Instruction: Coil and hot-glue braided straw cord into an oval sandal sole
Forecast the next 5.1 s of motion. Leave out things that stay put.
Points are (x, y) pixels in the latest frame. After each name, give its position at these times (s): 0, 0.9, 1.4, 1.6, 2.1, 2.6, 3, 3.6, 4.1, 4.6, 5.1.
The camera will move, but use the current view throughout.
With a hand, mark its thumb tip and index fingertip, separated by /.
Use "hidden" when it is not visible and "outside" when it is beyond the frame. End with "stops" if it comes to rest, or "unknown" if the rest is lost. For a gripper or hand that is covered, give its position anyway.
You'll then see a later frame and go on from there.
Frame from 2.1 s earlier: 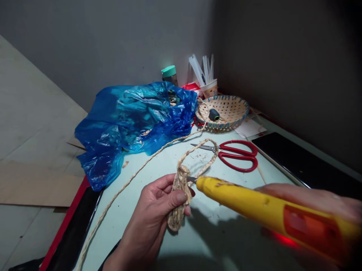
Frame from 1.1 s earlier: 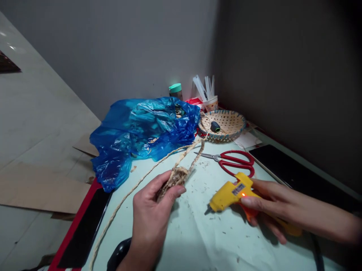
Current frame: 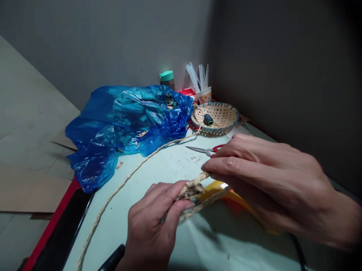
coiled braided straw sole with trailing cord: (186, 194) (191, 191) (180, 188) (178, 188) (173, 190) (169, 190) (170, 190) (173, 190) (178, 189) (183, 196) (187, 194)
left hand: (183, 197)/(190, 186) (184, 196)/(192, 177) (186, 191)/(179, 173) (187, 188)/(176, 170) (181, 180)/(167, 164) (175, 177)/(163, 162) (177, 177)/(164, 161) (181, 180)/(168, 162) (189, 190)/(186, 169) (192, 203)/(195, 179) (194, 200)/(198, 176)
right hand: (227, 168)/(221, 182) (227, 182)/(212, 177) (217, 185)/(204, 175) (213, 183)/(199, 174) (202, 187)/(185, 170) (191, 191)/(168, 166) (193, 192)/(168, 171) (202, 196)/(184, 195) (200, 182)/(201, 187) (194, 188)/(213, 205) (194, 192)/(205, 206)

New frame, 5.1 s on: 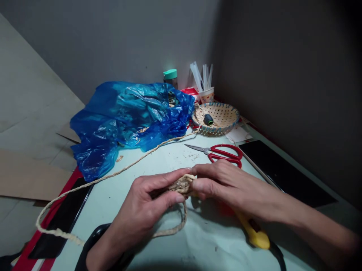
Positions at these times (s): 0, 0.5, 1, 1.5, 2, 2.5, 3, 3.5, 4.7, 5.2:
coiled braided straw sole with trailing cord: (180, 186) (171, 183) (180, 197) (185, 156) (183, 151) (198, 158) (179, 152) (161, 147) (177, 150) (178, 152)
left hand: (186, 193)/(191, 170) (181, 191)/(181, 160) (180, 197)/(201, 161) (169, 158)/(192, 135) (179, 186)/(186, 178) (189, 185)/(196, 191) (176, 172)/(179, 180) (158, 164)/(161, 166) (173, 171)/(172, 175) (180, 173)/(178, 177)
right hand: (186, 184)/(196, 199) (200, 154)/(208, 172) (187, 191)/(210, 203) (184, 184)/(189, 195) (183, 179)/(184, 187) (183, 196)/(194, 222) (196, 168)/(181, 149) (200, 145)/(204, 166) (171, 176)/(176, 184) (181, 178)/(180, 189)

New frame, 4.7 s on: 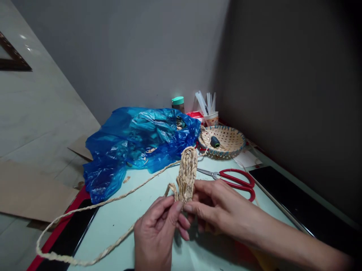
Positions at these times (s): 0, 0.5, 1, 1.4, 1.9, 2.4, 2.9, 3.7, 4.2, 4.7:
coiled braided straw sole with trailing cord: (187, 176) (188, 179) (189, 187) (180, 179) (188, 183) (194, 184) (199, 187) (202, 175) (201, 172) (212, 154)
left hand: (184, 200)/(183, 205) (192, 204)/(188, 207) (191, 208)/(190, 218) (180, 199)/(180, 206) (181, 202)/(181, 207) (182, 200)/(184, 205) (172, 193)/(175, 198) (168, 194)/(159, 225) (164, 195)/(169, 199) (167, 191)/(163, 219)
right hand: (183, 206)/(187, 216) (192, 209)/(192, 222) (191, 220)/(194, 236) (199, 182)/(195, 170) (206, 162)/(220, 187) (206, 158)/(203, 162) (200, 176)/(206, 177) (207, 165)/(212, 168) (211, 162)/(214, 169) (224, 140)/(225, 151)

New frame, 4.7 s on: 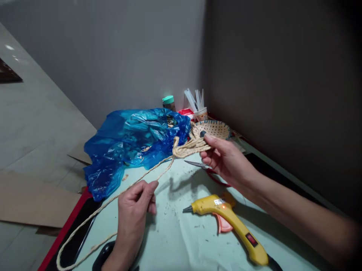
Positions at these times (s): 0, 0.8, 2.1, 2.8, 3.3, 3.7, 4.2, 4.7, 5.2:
coiled braided straw sole with trailing cord: (193, 146) (185, 191) (191, 208) (200, 212) (203, 216) (204, 220) (186, 203) (179, 202) (180, 196)
left hand: (157, 182)/(155, 204) (166, 188)/(165, 184) (185, 204)/(178, 199) (188, 205)/(183, 202) (186, 205)/(182, 203) (184, 204)/(179, 203) (172, 193)/(166, 192) (162, 191)/(164, 177) (173, 194)/(170, 175)
right hand: (201, 134)/(205, 143) (180, 193)/(176, 181) (182, 195)/(182, 200) (187, 198)/(192, 202) (192, 203)/(187, 200) (195, 203)/(188, 210) (184, 215)/(177, 200) (184, 204)/(173, 197) (182, 200)/(174, 189)

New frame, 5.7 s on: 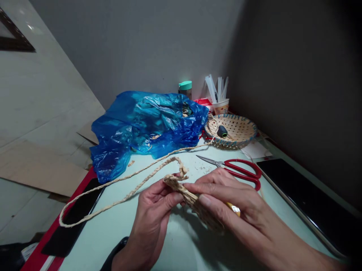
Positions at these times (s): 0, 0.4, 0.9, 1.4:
coiled braided straw sole with trailing cord: (195, 203) (201, 222) (202, 222) (194, 215)
left hand: (187, 191)/(184, 177) (195, 200)/(198, 180) (200, 203)/(195, 181) (189, 189)/(190, 170)
right hand: (199, 195)/(180, 196) (195, 201)/(198, 199) (195, 201)/(196, 208) (201, 177)/(198, 172)

